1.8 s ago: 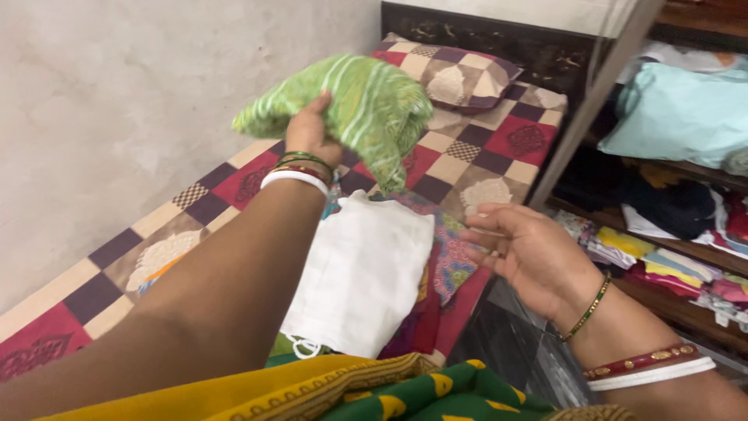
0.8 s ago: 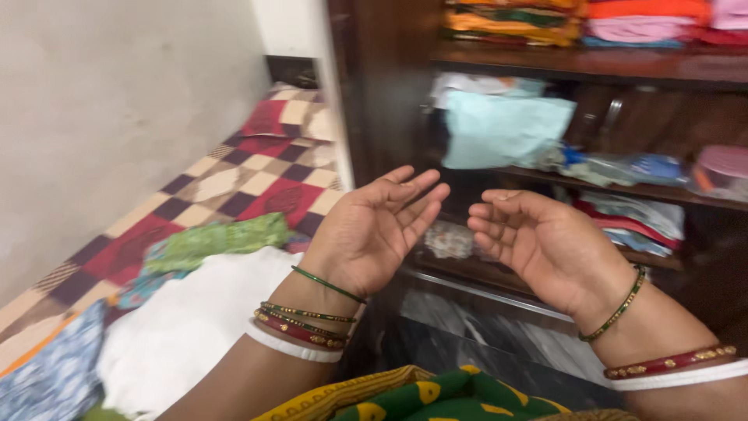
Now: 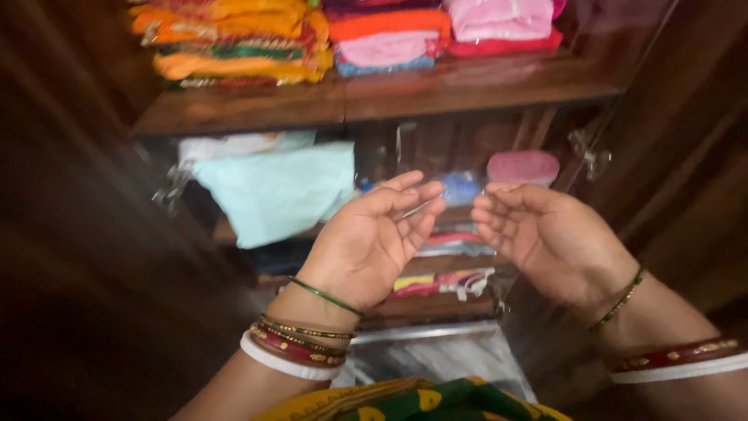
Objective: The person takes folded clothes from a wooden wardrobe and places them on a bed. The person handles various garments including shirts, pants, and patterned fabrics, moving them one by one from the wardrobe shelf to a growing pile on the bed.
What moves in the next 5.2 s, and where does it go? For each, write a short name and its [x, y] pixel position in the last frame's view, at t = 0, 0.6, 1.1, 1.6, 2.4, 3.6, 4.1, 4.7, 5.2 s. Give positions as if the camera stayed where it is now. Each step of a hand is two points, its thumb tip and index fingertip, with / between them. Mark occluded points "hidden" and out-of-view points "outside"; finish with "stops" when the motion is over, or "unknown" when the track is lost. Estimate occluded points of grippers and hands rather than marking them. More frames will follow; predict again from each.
light pink embroidered garment: [500, 16] [500, 16] [500, 16] outside outside [534, 49] [541, 54] [558, 62] [539, 63]
magenta garment: [559, 7] [559, 7] [559, 7] [559, 7] [559, 7] [559, 7] [559, 7] outside [526, 1]
left hand: [407, 194]/[419, 175] outside [494, 0]/[491, 4] outside [490, 3]/outside [488, 60]/[482, 54] [519, 59]/[516, 43] outside/[504, 7] outside
right hand: [506, 190]/[492, 191] [605, 10]/[592, 19] [559, 42]/[544, 55] [556, 25]/[542, 37] [551, 11]/[536, 19] [556, 42]/[553, 53] [563, 34]/[547, 51] [584, 52]/[572, 49] [566, 51]/[554, 53]

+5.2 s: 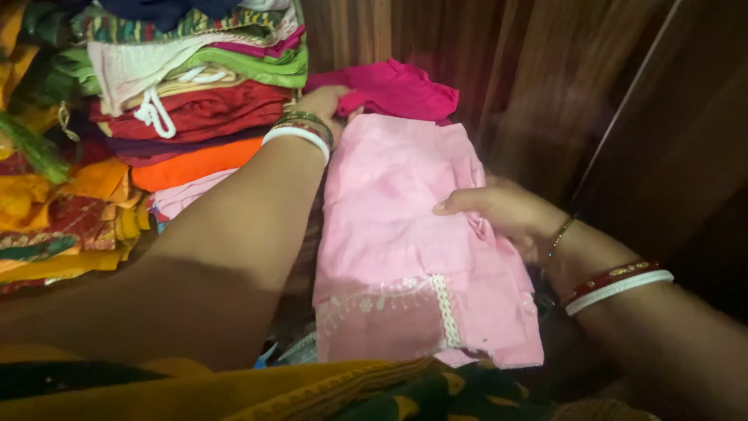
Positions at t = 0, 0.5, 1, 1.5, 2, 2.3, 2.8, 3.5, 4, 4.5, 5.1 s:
light pink embroidered garment: [409, 240] [439, 292] [445, 264] [491, 214] [507, 301] outside outside hidden hidden outside hidden
magenta garment: [392, 91] [402, 159] [381, 164] [324, 311] outside hidden hidden hidden hidden hidden hidden
left hand: [351, 83]/[358, 85] [382, 149]/[404, 146] [333, 164]/[355, 157] [240, 319]/[281, 300] outside unknown
right hand: [442, 207]/[431, 190] [452, 207]/[448, 210] [443, 161]/[442, 163] [459, 152]/[463, 161] [465, 281]/[442, 250] outside/[375, 415] outside unknown

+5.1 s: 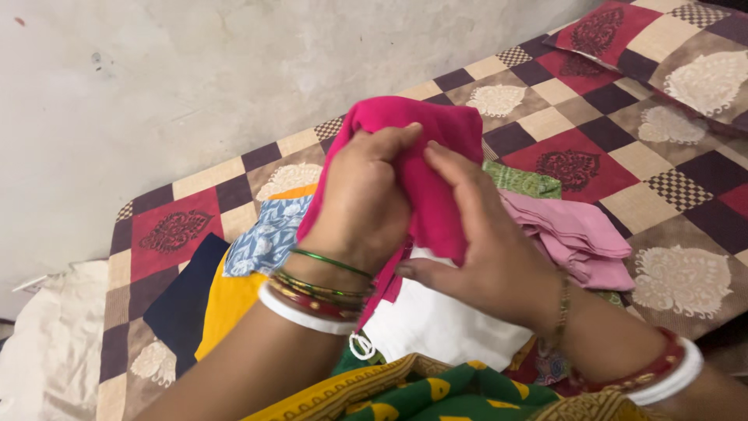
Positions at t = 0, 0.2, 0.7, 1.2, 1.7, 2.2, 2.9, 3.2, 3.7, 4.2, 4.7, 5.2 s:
magenta garment: [421, 164] [401, 159] [392, 179] [411, 117] [427, 229] [437, 129] [434, 233] [426, 240] [407, 255] stops
left hand: [413, 124]/[415, 118] [425, 138]/[429, 136] [410, 125]/[428, 110] [403, 106]/[398, 92] [393, 133]/[411, 129] [352, 112]/[371, 114] [379, 244]/[383, 250] [381, 267]/[353, 257] [428, 275]/[410, 243] outside unknown
right hand: [410, 266]/[433, 155] [473, 178]/[457, 129] [455, 238]/[426, 218] [502, 111]/[495, 91] [488, 146]/[466, 153] [479, 121]/[469, 108] [488, 270]/[483, 266] [499, 285]/[498, 273] [604, 342]/[584, 332] outside unknown

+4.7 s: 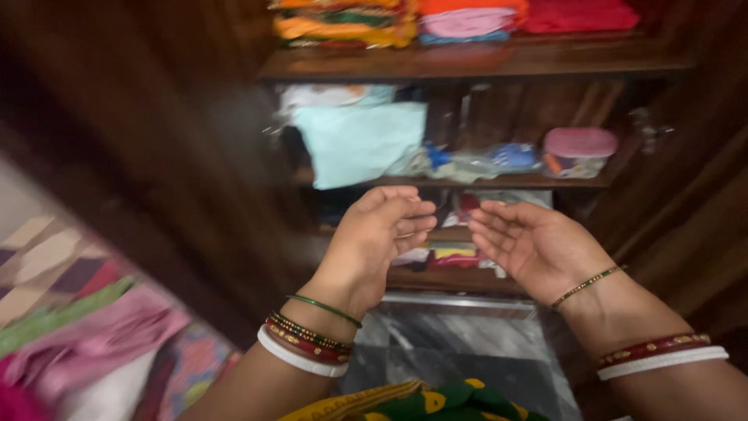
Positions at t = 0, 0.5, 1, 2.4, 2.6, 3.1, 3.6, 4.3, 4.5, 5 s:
red garment with trim: [579, 14] [579, 14] [579, 14] [600, 41] [584, 63] [532, 104] [393, 216] [102, 409] [67, 350] [115, 354]
left hand: [407, 196]/[416, 192] [558, 62]/[564, 61] [555, 19]/[546, 5] [549, 40]/[559, 26] [529, 64]/[531, 52] [491, 136]/[511, 102] [360, 219]/[351, 167] [26, 399]/[43, 384] outside [18, 408]/[21, 420]
right hand: [506, 204]/[486, 209] [634, 106]/[618, 110] [648, 24]/[634, 28] [668, 6]/[648, 20] [637, 32]/[603, 48] [569, 89]/[543, 97] [403, 156]/[381, 166] [127, 292]/[112, 308] [110, 294]/[94, 312] [166, 274]/[152, 288]

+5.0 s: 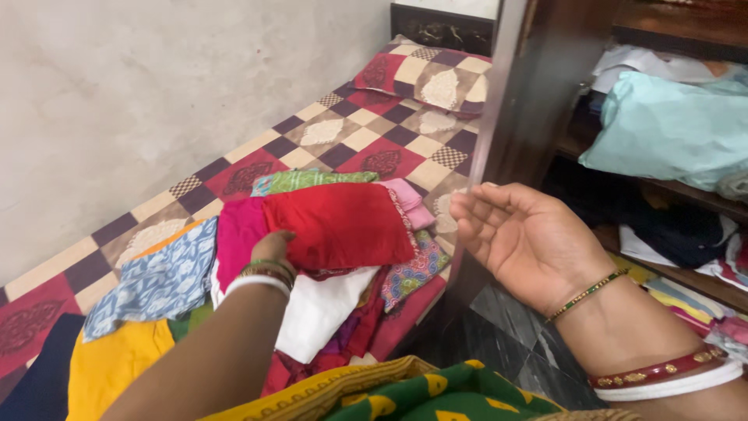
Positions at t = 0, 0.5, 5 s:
left hand: [293, 230]/[286, 238] [452, 247]/[452, 254] outside
right hand: [495, 189]/[477, 196] [622, 175]/[602, 178] outside

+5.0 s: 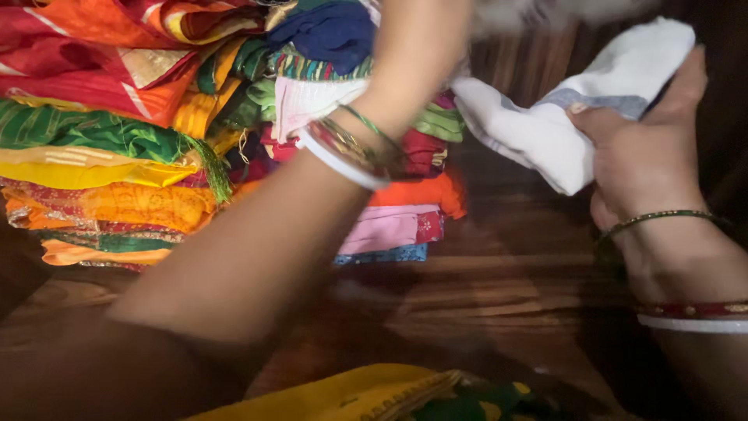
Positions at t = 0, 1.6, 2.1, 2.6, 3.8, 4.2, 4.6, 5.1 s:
white cloth with grey stripe: [567, 117] [488, 188] [476, 199] [446, 223] hidden hidden hidden hidden
white and red floral cloth: hidden [516, 134] [508, 140] [468, 176] outside hidden hidden hidden
right hand: [581, 111]/[682, 43] [560, 123]/[529, 128] [554, 127]/[518, 134] [520, 151]/[498, 156] outside unknown

